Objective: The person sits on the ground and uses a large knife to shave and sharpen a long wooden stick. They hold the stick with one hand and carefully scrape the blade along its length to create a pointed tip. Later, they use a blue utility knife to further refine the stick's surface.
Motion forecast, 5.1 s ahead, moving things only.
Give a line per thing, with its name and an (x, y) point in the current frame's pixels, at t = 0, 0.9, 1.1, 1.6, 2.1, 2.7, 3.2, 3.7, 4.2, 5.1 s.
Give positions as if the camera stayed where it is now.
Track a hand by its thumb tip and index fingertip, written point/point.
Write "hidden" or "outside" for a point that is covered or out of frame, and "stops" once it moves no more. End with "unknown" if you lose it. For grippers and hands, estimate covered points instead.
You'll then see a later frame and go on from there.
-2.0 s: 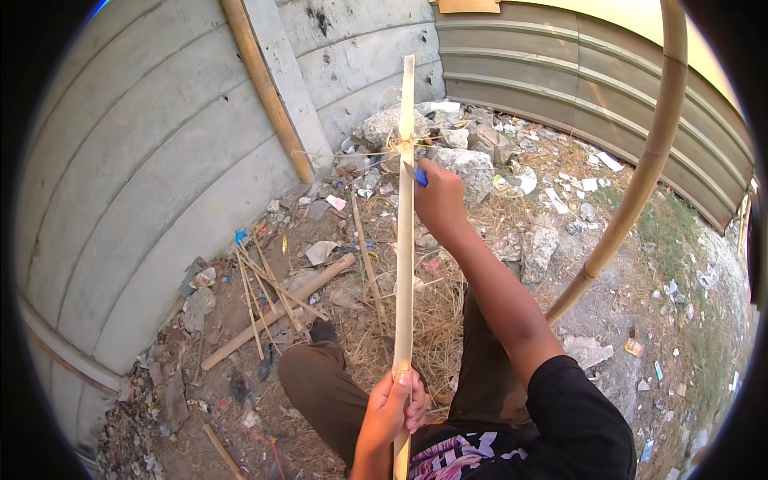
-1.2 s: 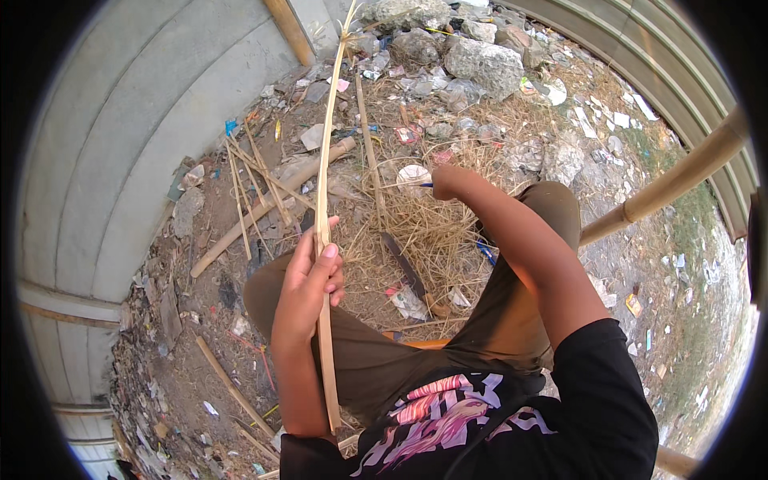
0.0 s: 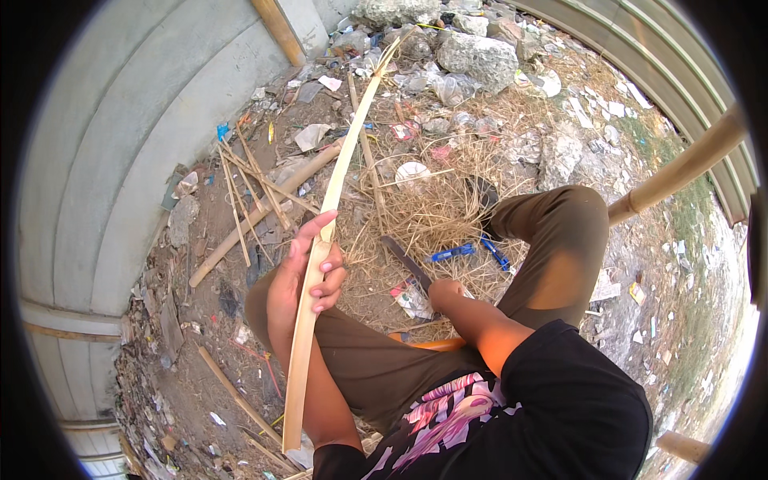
long split bamboo strip: (329, 216) (231, 207) (234, 181) (263, 145) (284, 157) (280, 158) (270, 176) (297, 160) (290, 164) (281, 165)
large machete knife: (413, 266) (532, 293) (456, 196) (425, 189) (404, 249) (403, 275) (384, 229) (398, 264) (387, 281) (373, 242)
left hand: (285, 239)/(328, 213) (293, 228)/(291, 219) (269, 205)/(282, 178) (290, 151)/(305, 145) (291, 160)/(323, 176) (288, 161)/(317, 181) (274, 176)/(310, 189) (298, 161)/(329, 179) (292, 162)/(323, 181) (279, 166)/(314, 183)
right hand: (440, 305)/(441, 296) (476, 225)/(464, 208) (481, 190)/(485, 173) (442, 249)/(449, 261) (416, 285)/(420, 294) (416, 292)/(427, 301) (422, 268)/(432, 281) (413, 285)/(421, 295) (420, 277)/(429, 281) (420, 266)/(433, 273)

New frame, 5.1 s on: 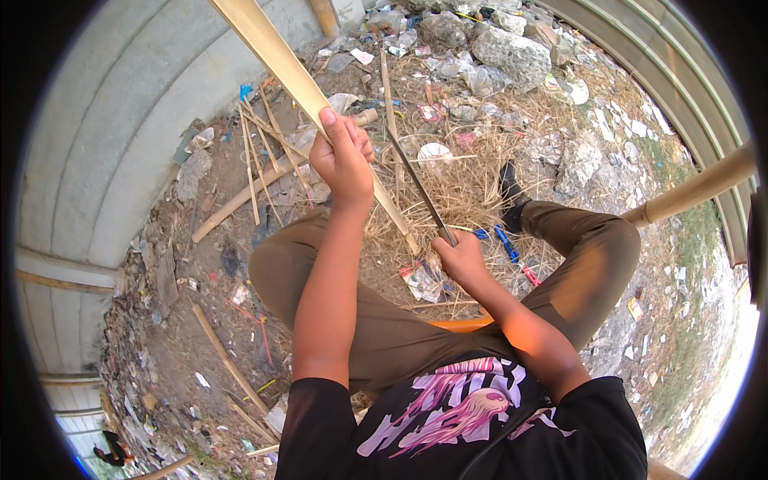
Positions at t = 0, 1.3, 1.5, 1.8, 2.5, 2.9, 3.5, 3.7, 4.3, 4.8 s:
long split bamboo strip: (322, 114) (341, 111) (330, 113) (330, 110) (335, 112) (333, 110) (321, 107) (308, 115) stops
large machete knife: (422, 192) (423, 248) (421, 240) (445, 157) (421, 179) (432, 267) (459, 178) (415, 256) (427, 270) (406, 253)
left hand: (321, 113)/(351, 137) (338, 105)/(361, 135) (335, 108)/(355, 137) (337, 108)/(356, 137) (338, 113)/(361, 144) (337, 111)/(358, 140) (324, 110)/(349, 136) (311, 114)/(336, 138) (303, 110)/(330, 135) (305, 113)/(326, 124)
right hand: (438, 241)/(449, 250) (426, 266)/(433, 275) (425, 265)/(439, 270) (441, 232)/(449, 245) (435, 244)/(446, 252) (429, 290)/(434, 294) (428, 255)/(433, 263) (418, 282)/(426, 291) (423, 287)/(431, 299) (414, 284)/(418, 294)

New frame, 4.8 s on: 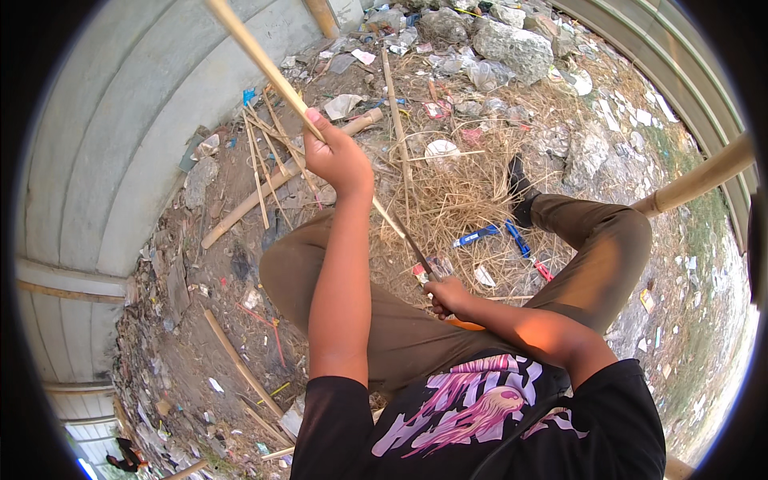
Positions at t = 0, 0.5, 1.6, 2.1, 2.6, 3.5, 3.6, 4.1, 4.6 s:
long split bamboo strip: (307, 118) (304, 120) (313, 126) (305, 124) (303, 120) (313, 117) (318, 112) (331, 109) (340, 115)
large machete knife: (418, 252) (430, 208) (436, 174) (427, 204) (428, 246) (436, 270) (438, 267) (451, 189) (444, 171)
left hand: (310, 115)/(332, 124) (308, 114)/(331, 134) (318, 108)/(334, 131) (310, 111)/(329, 135) (307, 114)/(328, 136) (314, 107)/(340, 131) (319, 104)/(345, 127) (324, 101)/(357, 135) (331, 97)/(365, 133)
right hand: (426, 283)/(431, 292) (427, 270)/(434, 278) (434, 251)/(441, 261) (434, 256)/(440, 267) (431, 273)/(438, 285) (432, 289)/(440, 292) (433, 288)/(443, 289) (434, 264)/(438, 273) (435, 250)/(440, 258)

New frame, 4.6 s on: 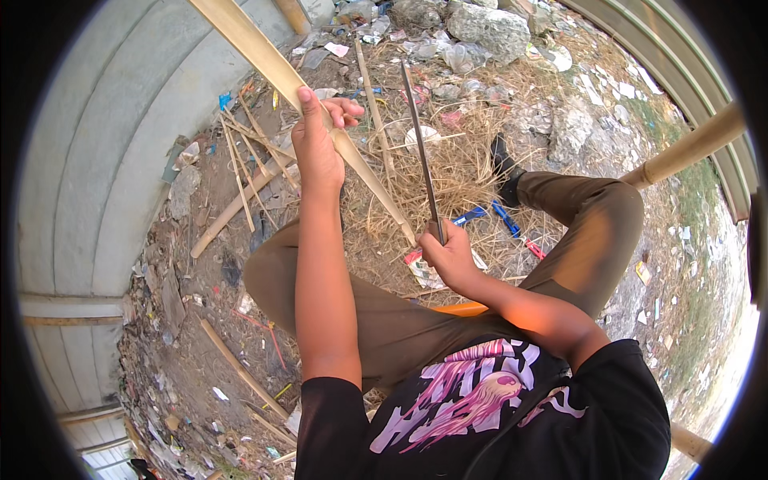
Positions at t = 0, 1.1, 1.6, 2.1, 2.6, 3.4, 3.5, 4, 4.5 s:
long split bamboo strip: (310, 108) (304, 106) (303, 107) (302, 112) (291, 114) (289, 111) (293, 110) (296, 118) (274, 125)
large machete knife: (424, 156) (389, 194) (454, 128) (409, 176) (406, 214) (426, 173) (415, 251) (416, 205) (420, 194)
left hand: (299, 91)/(338, 124) (304, 105)/(345, 136) (303, 102)/(347, 133) (301, 101)/(338, 132) (292, 106)/(324, 135) (272, 111)/(321, 121) (272, 113)/(318, 127) (297, 101)/(323, 118) (274, 114)/(282, 116)
right hand: (421, 237)/(427, 245) (408, 263)/(422, 273) (431, 223)/(437, 237) (418, 245)/(426, 257) (414, 257)/(423, 267) (421, 245)/(426, 255) (419, 267)/(426, 275) (415, 265)/(423, 277) (417, 254)/(425, 268)

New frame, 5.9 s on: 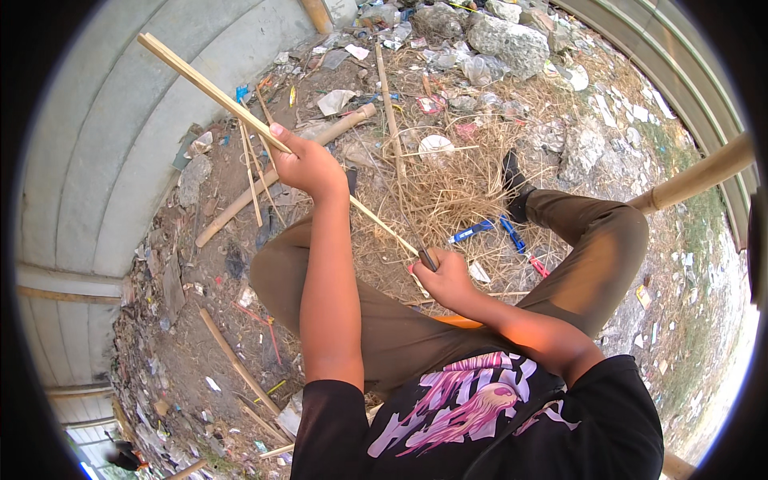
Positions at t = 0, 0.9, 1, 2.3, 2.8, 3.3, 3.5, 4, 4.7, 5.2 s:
long split bamboo strip: (274, 139) (270, 139) (271, 138) (279, 134) (292, 118) (325, 121) (318, 120) (318, 118) (341, 107) (370, 86)
large machete knife: (418, 240) (426, 254) (427, 255) (426, 265) (431, 257) (425, 258) (421, 252) (423, 256) (428, 253) (430, 245)
left hand: (275, 127)/(281, 128) (272, 128)/(275, 128) (272, 128)/(274, 128) (280, 121)/(301, 124) (294, 110)/(313, 123) (330, 102)/(328, 117) (322, 106)/(324, 121) (322, 104)/(324, 122) (336, 106)/(349, 103) (397, 138)/(390, 134)
right hand: (418, 269)/(428, 278) (428, 273)/(438, 286) (428, 269)/(438, 281) (430, 290)/(437, 299) (430, 281)/(434, 289) (426, 283)/(431, 294) (424, 273)/(435, 284) (423, 280)/(430, 288) (431, 279)/(433, 281) (430, 265)/(438, 268)

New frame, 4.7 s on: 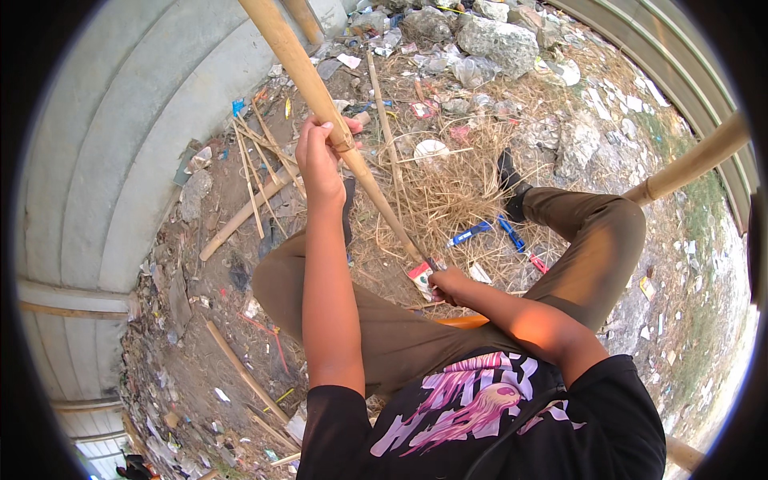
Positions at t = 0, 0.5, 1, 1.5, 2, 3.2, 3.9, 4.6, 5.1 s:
long split bamboo strip: (329, 120) (356, 97) (361, 93) (425, 107) (401, 102) (406, 120) (431, 117) (456, 106) (490, 112)
large machete knife: (426, 257) (427, 248) (450, 162) (376, 132) (338, 132) (368, 162) (390, 80) (472, 28) (570, 20)
left hand: (323, 119)/(336, 115) (386, 146)/(379, 142) (375, 117)/(382, 122) (424, 135)/(439, 144) (390, 119)/(413, 123) (394, 140)/(415, 147) (420, 141)/(434, 153) (443, 145)/(452, 151) (464, 195)/(465, 136)
right hand: (430, 283)/(433, 284) (428, 268)/(436, 271) (446, 211)/(451, 225) (477, 151)/(491, 150) (454, 110)/(463, 106) (462, 148)/(468, 142) (474, 122)/(482, 123) (460, 109)/(457, 117) (540, 30)/(539, 45)

